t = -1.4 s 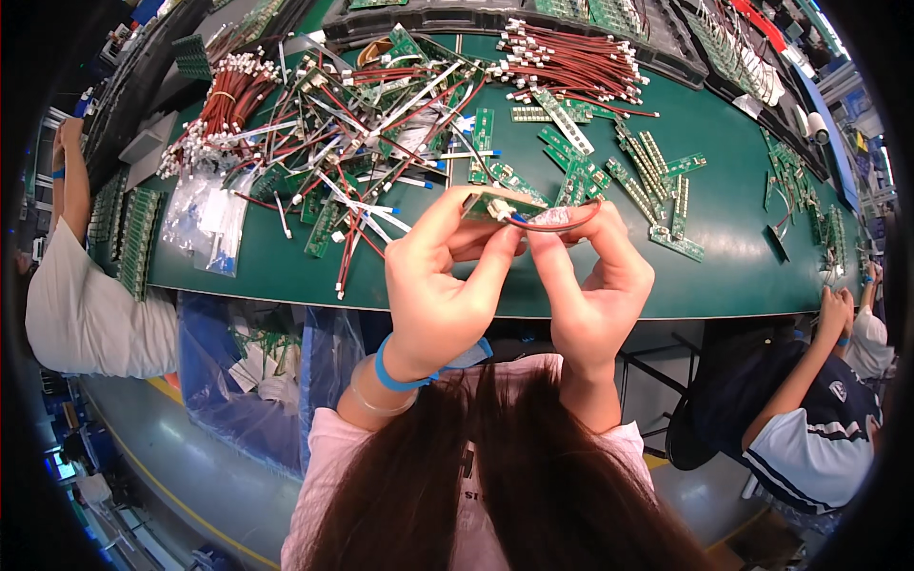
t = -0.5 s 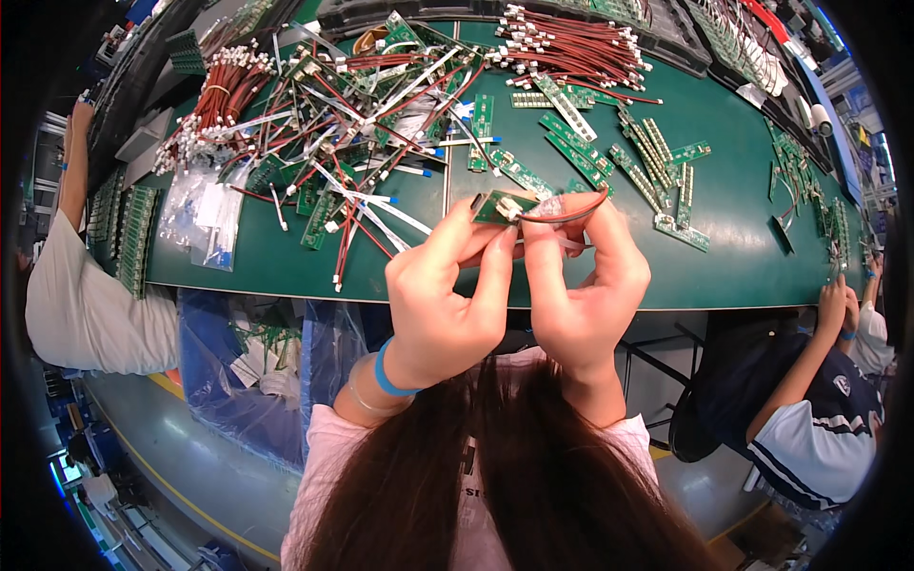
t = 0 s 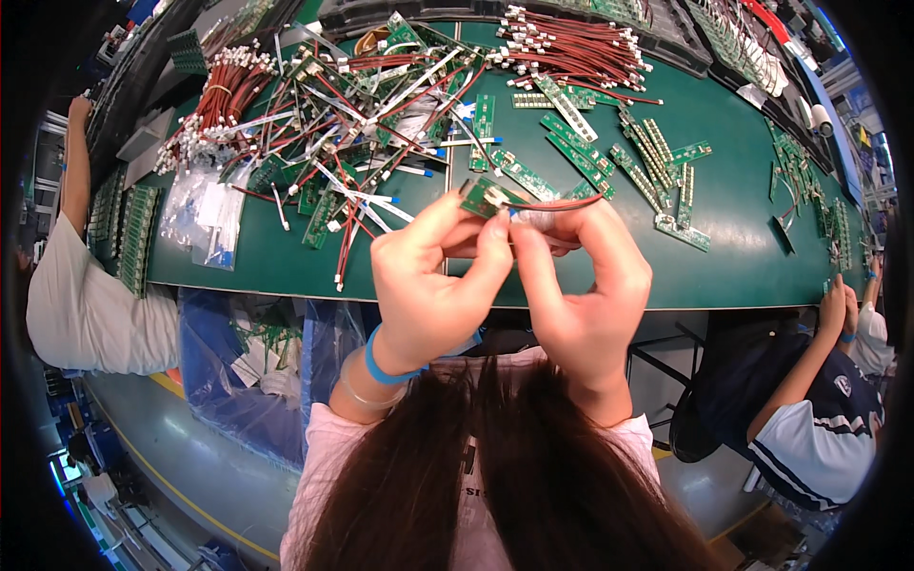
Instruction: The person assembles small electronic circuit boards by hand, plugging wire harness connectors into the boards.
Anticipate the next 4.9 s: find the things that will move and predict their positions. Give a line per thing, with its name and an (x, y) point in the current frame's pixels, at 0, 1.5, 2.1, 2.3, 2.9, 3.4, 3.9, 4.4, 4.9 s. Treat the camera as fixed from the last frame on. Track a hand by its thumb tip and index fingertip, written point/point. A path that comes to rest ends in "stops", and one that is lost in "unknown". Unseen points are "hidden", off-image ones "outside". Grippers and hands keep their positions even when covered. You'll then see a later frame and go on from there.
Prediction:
narrow green circuit board: (566, 108) (582, 102) (519, 203) (475, 199) (418, 209) (446, 212) (506, 215) (514, 231) (505, 244)
red-black wire harness with ribbon cable and small board: hidden hidden hidden (439, 77) (310, 1) (602, 120) (555, 207) (539, 231) (556, 193)
left hand: (504, 223)/(498, 194) (525, 222)/(542, 187) (487, 187)/(499, 154) (458, 187)/(471, 164) (398, 195)/(421, 170) (436, 217)/(442, 186) (493, 245)/(493, 193) (501, 268)/(502, 207) (504, 245)/(504, 196)
right hand: (524, 235)/(543, 218) (573, 112)/(594, 113) (544, 202)/(541, 199) (481, 75)/(478, 59) outside outside (553, 224)/(567, 221) (563, 249)/(564, 241) (545, 234)/(542, 208)

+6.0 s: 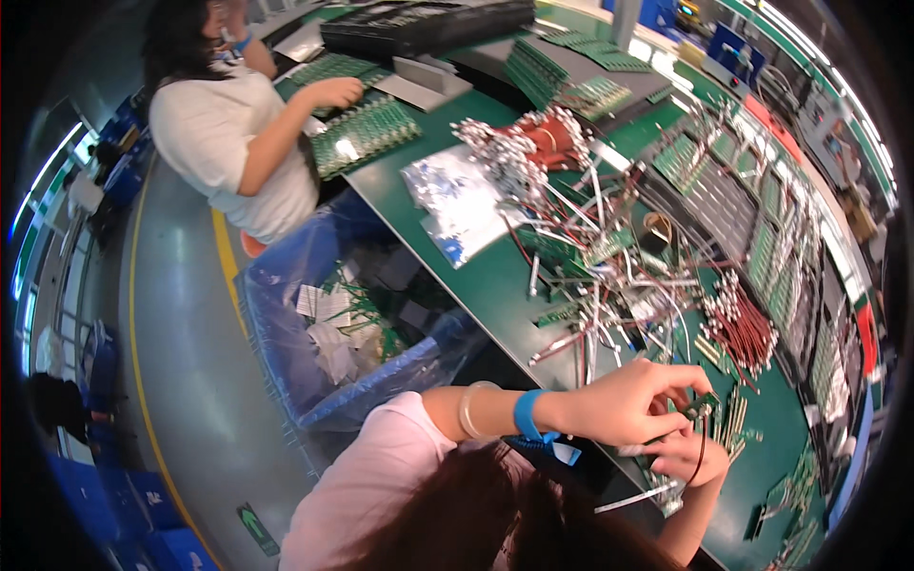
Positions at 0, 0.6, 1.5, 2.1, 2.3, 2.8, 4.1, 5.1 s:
narrow green circuit board: (698, 408) (670, 360) (747, 377) (747, 407) (738, 406) (736, 398) (715, 388) (706, 386)
red-black wire harness with ribbon cable and small board: (697, 457) (707, 424) (762, 404) (762, 436) (756, 434) (755, 423) (737, 416) (728, 417)
left hand: (680, 419)/(703, 392) (665, 339)/(673, 314) (670, 354)/(682, 335) (682, 389)/(683, 381) (676, 391)/(676, 384) (675, 388)/(678, 380) (666, 396)/(683, 378) (662, 392)/(675, 374)
right hand: (654, 470)/(636, 450) (707, 421)/(699, 409) (670, 394)/(688, 385) (627, 460)/(638, 445) (624, 451)/(636, 437) (648, 428)/(654, 420) (666, 412)/(682, 404) (662, 405)/(679, 401)

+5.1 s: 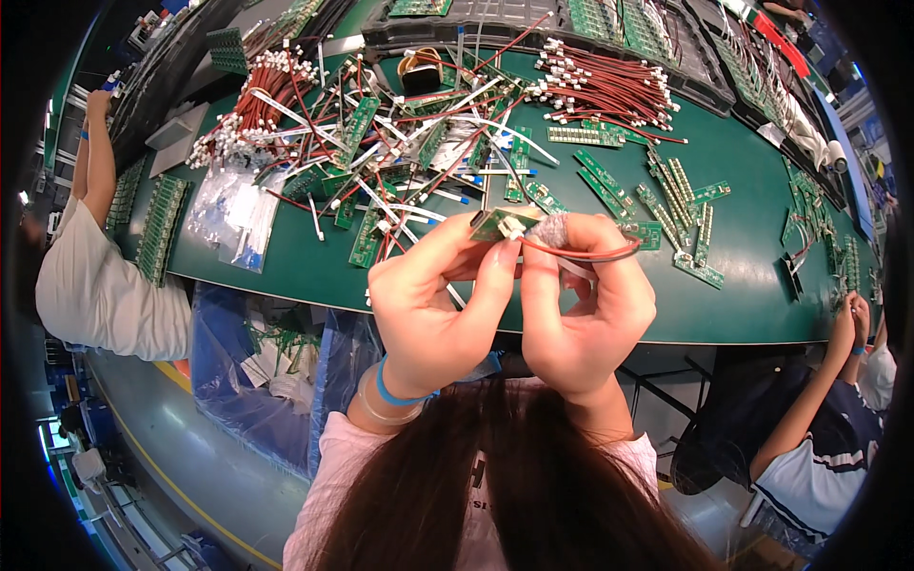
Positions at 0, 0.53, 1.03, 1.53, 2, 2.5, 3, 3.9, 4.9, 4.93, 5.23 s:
narrow green circuit board: (500, 226) (539, 225) (792, 273) (786, 267) stops
red-black wire harness with ribbon cable and small board: (588, 254) (606, 258) (804, 251) (798, 239) stops
narrow green circuit board: (651, 197) (651, 197) (651, 197) (674, 166) (511, 221) (401, 277) (362, 256) (490, 265) (501, 281) (498, 281) (500, 271)
red-black wire harness with ribbon cable and small board: hidden hidden hidden hidden hidden (440, 99) (487, 8) (588, 265) (562, 268) (563, 266) (553, 238)
left hand: (505, 249)/(507, 214) (521, 230)/(527, 210) (577, 252)/(584, 251) (575, 270)/(590, 229) (580, 259)/(585, 204) (463, 298)/(458, 231) (439, 270)/(440, 213) (522, 295)/(534, 221) (528, 301)/(535, 236) (529, 297)/(536, 234) (522, 281)/(534, 223)
right hand: (528, 259)/(545, 241) (591, 274)/(610, 252) (812, 233)/(816, 237) (681, 180)/(687, 182) (594, 237)/(587, 248) (437, 62)/(437, 44) outside (576, 269)/(590, 260) (568, 268)/(573, 265) (566, 264)/(570, 260) (556, 276)/(557, 255)

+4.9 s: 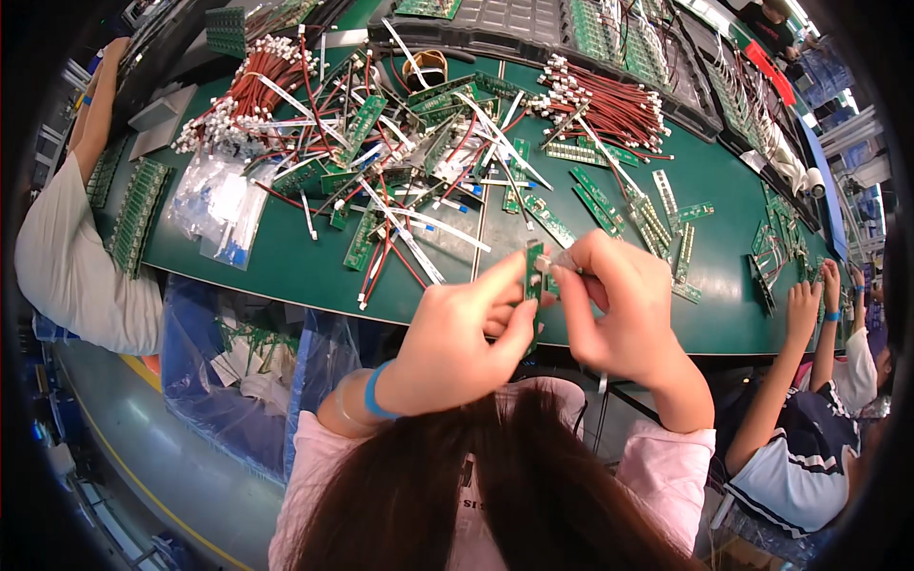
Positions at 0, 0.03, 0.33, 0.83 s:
narrow green circuit board: (534, 290) (530, 290) (533, 281) (561, 283)
red-black wire harness with ribbon cable and small board: (564, 278) (564, 276) (556, 250) (578, 254)
left hand: (528, 308)/(538, 247) (528, 304)/(537, 245) (521, 288)/(534, 233) (534, 293)/(545, 236)
right hand: (568, 278)/(576, 276) (565, 274)/(572, 271) (556, 286)/(560, 266) (570, 286)/(580, 269)

